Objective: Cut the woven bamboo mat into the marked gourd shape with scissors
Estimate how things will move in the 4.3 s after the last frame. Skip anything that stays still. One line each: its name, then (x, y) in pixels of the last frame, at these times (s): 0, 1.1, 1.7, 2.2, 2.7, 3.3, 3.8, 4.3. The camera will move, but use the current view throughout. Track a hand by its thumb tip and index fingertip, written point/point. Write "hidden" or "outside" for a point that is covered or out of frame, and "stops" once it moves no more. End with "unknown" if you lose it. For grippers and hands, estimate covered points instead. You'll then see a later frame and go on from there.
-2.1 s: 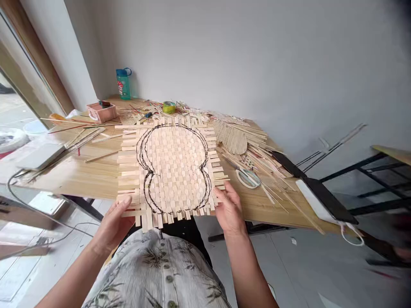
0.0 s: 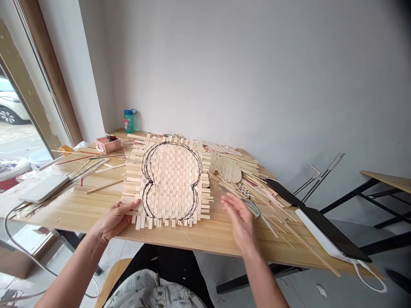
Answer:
woven bamboo mat with black gourd outline: (171, 181) (169, 181) (163, 173) (156, 170) (156, 170) (156, 170) (158, 174) (161, 174)
white-handled scissors: (251, 206) (242, 206) (227, 239) (216, 246) (203, 253) (199, 249) (198, 246) (211, 239)
left hand: (143, 202)/(139, 196) (143, 202)/(140, 197) (137, 200)/(133, 195) (132, 202)/(131, 195) (131, 203)/(128, 196) (131, 203)/(129, 195) (133, 204)/(130, 194) (136, 204)/(135, 198)
right hand: (225, 201)/(226, 192) (242, 208)/(244, 211) (224, 240)/(217, 235) unknown

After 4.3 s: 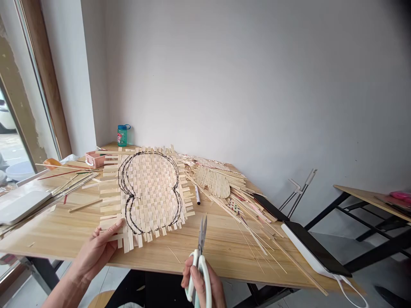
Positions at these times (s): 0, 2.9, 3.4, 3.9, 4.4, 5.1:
woven bamboo mat with black gourd outline: (152, 191) (184, 205) (183, 205) (163, 168) (145, 172) (150, 168)
white-handled scissors: (199, 261) hidden hidden (202, 196) (188, 246) (174, 238)
left hand: (124, 223)/(123, 217) (146, 249)/(171, 226) (147, 245)/(170, 223) (134, 205)/(133, 205) (129, 205)/(125, 204) (139, 207)/(135, 205)
right hand: (192, 262)/(183, 269) (207, 221)/(196, 218) unknown

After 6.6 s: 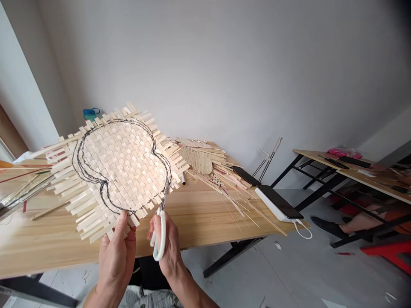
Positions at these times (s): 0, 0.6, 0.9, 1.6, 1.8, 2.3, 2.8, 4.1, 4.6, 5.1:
woven bamboo mat with black gourd outline: (125, 164) (127, 169) (127, 168) (123, 162) (122, 162) (125, 165) (126, 166) (127, 169) (127, 168) (131, 172)
white-handled scissors: (161, 220) (160, 220) (160, 219) (159, 221) (160, 219) (163, 216) (162, 215) (167, 211) stops
left hand: (124, 213)/(120, 214) (126, 213)/(122, 209) (127, 212)/(121, 212) (124, 210)/(115, 205) (124, 209)/(118, 208) (128, 214)/(121, 211) stops
right hand: (155, 214)/(154, 232) (156, 212)/(152, 231) (154, 213)/(154, 230) (151, 217)/(149, 228) (154, 213)/(150, 228) (158, 207)/(154, 224) (157, 210)/(154, 228) (156, 210)/(159, 218) (159, 214)/(161, 222) (159, 218)/(164, 226)

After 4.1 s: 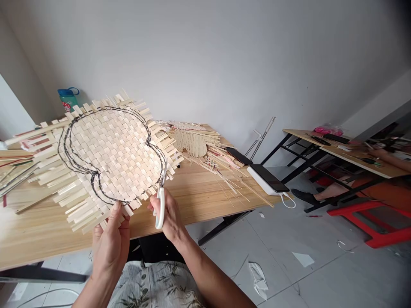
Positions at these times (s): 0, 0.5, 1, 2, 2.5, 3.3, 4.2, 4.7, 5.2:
woven bamboo mat with black gourd outline: (114, 154) (115, 154) (119, 157) (121, 158) (122, 158) (123, 158) (119, 156) (125, 160) (126, 160)
left hand: (117, 201)/(112, 197) (118, 200)/(114, 197) (117, 200)/(112, 199) (119, 200)/(115, 201) (120, 201)/(114, 199) (115, 200)/(108, 201) (106, 200)/(101, 201) (111, 200)/(105, 201) (111, 201)/(101, 202)
right hand: (150, 194)/(153, 202) (153, 198)/(156, 205) (153, 201)/(159, 208) (155, 197)/(157, 202) (156, 195)/(155, 199) (158, 201)/(163, 205) (155, 197)/(157, 203) (158, 198)/(166, 201) (158, 202)/(163, 205)

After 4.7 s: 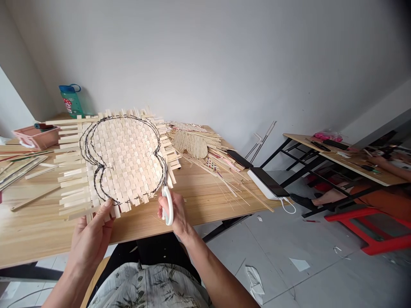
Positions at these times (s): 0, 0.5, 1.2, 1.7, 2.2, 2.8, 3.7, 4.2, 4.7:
left hand: (110, 199)/(103, 200) (109, 200)/(99, 201) (105, 198)/(94, 203) (101, 198)/(85, 205) (103, 200)/(90, 201) (99, 203)/(88, 201) (100, 203)/(88, 202) (103, 205)/(86, 206) (101, 206)/(79, 209)

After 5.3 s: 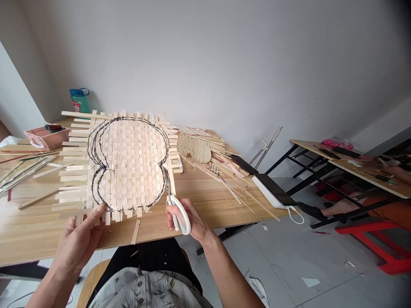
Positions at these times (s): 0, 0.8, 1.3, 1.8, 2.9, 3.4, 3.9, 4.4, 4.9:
left hand: (106, 208)/(84, 211) (106, 207)/(82, 221) (108, 208)/(91, 215) (105, 206)/(89, 206) (106, 206)/(94, 205) (108, 206)/(92, 205) (106, 206)/(86, 204) (109, 206)/(92, 208) (109, 207)/(97, 210)

